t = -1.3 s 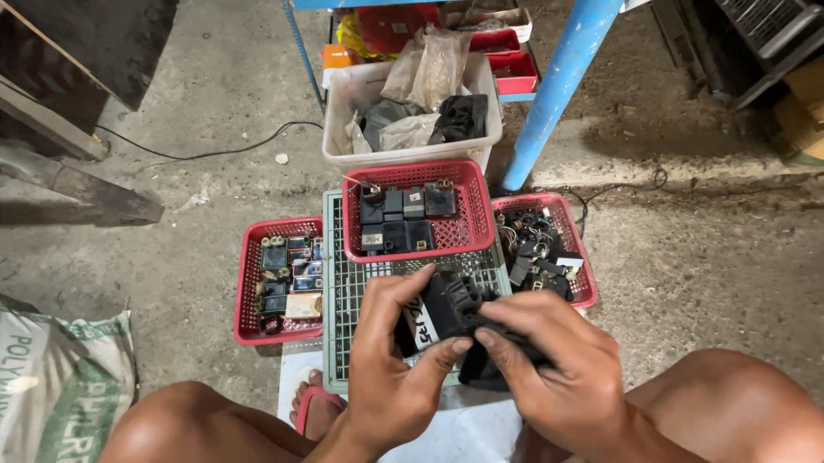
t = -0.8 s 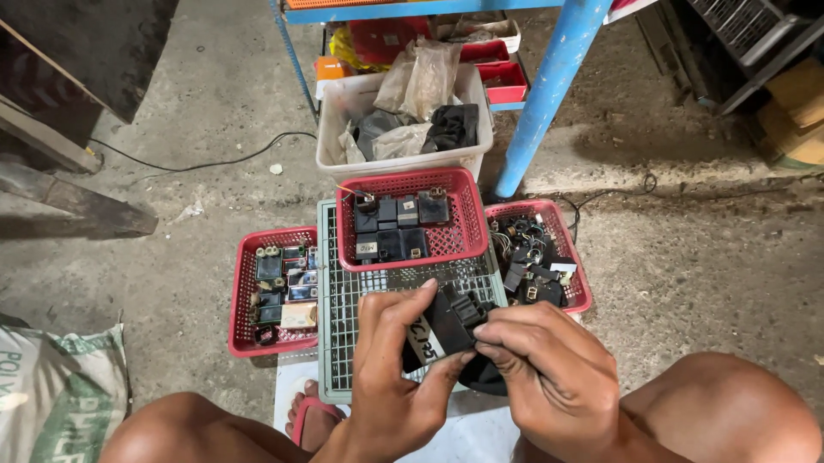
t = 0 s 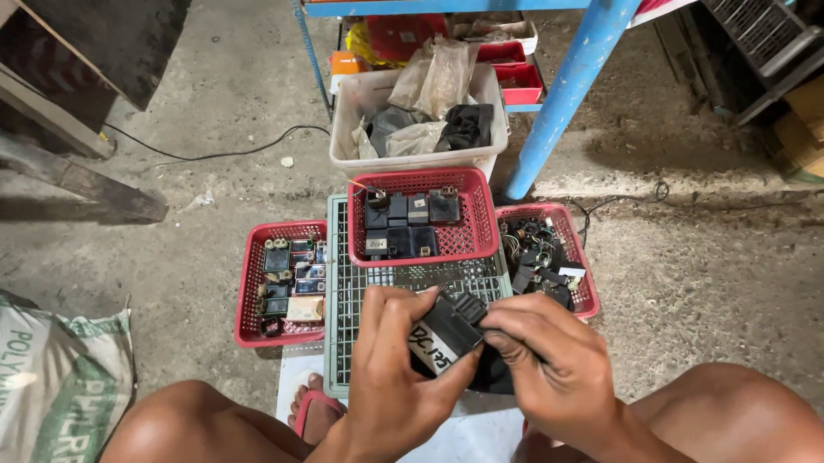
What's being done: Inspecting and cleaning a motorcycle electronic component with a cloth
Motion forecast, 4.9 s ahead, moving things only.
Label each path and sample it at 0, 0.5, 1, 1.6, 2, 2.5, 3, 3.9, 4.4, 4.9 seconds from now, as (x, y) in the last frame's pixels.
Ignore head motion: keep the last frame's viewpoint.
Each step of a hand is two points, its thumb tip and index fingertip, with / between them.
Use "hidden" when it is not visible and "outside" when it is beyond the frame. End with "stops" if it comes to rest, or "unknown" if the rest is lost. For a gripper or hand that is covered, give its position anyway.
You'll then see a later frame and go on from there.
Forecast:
black electronic module with white label: (447, 331) (445, 331) (447, 321) (449, 322) (451, 326) (450, 328) (449, 321) (449, 324) (429, 304) (456, 310)
black cloth: (493, 369) (495, 362) (505, 358) (510, 361) (515, 360) (503, 347) (492, 348) (496, 348) (524, 325) (497, 342)
left hand: (470, 350)/(435, 293) (471, 348)/(434, 293) (472, 342)/(430, 281) (470, 343)/(434, 284) (474, 349)/(435, 291) (474, 351)/(439, 285) (468, 346)/(433, 287) (470, 352)/(435, 291) (454, 331)/(426, 258) (470, 341)/(453, 270)
right hand: (488, 341)/(483, 323) (492, 334)/(484, 324) (494, 327)/(481, 317) (500, 332)/(492, 321) (505, 333)/(496, 315) (516, 325)/(498, 308) (497, 329)/(489, 313) (515, 335)/(492, 313) (522, 315)/(521, 288) (502, 326)/(491, 313)

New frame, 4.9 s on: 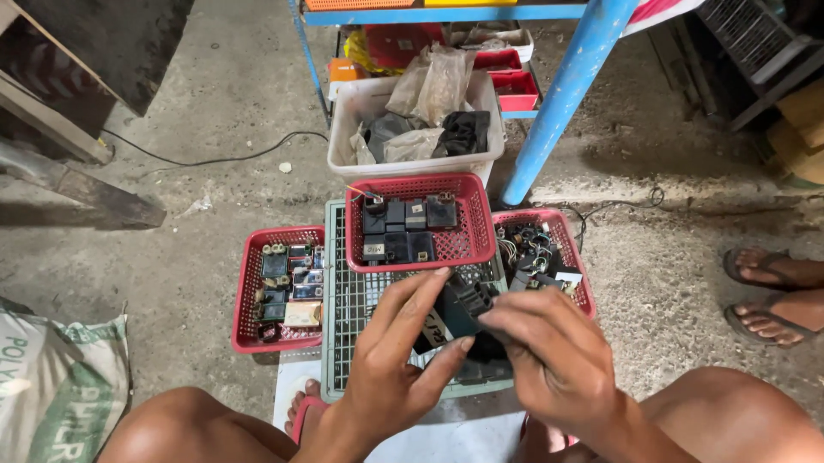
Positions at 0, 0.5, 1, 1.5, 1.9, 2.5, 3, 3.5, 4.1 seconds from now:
black electronic module with white label: (451, 314) (430, 291) (449, 316) (446, 317) (443, 306) (432, 306) (440, 326) (430, 340) (450, 336)
black cloth: (491, 346) (495, 343) (485, 334) (480, 338) (508, 320) (484, 333) (488, 342) (489, 354) (469, 375)
left hand: (464, 345)/(447, 274) (427, 310)/(434, 260) (431, 328)/(462, 289) (462, 352)/(461, 281) (446, 336)/(451, 265) (411, 308)/(442, 277) (453, 346)/(459, 315) (451, 360)/(446, 328) (443, 329)/(457, 322)
right hand: (496, 330)/(485, 317) (504, 329)/(503, 312) (507, 322)/(486, 299) (490, 319)/(481, 299) (527, 314)/(529, 285) (464, 358)/(452, 336) (489, 340)/(479, 312) (483, 351)/(472, 304) (471, 341)/(446, 303)

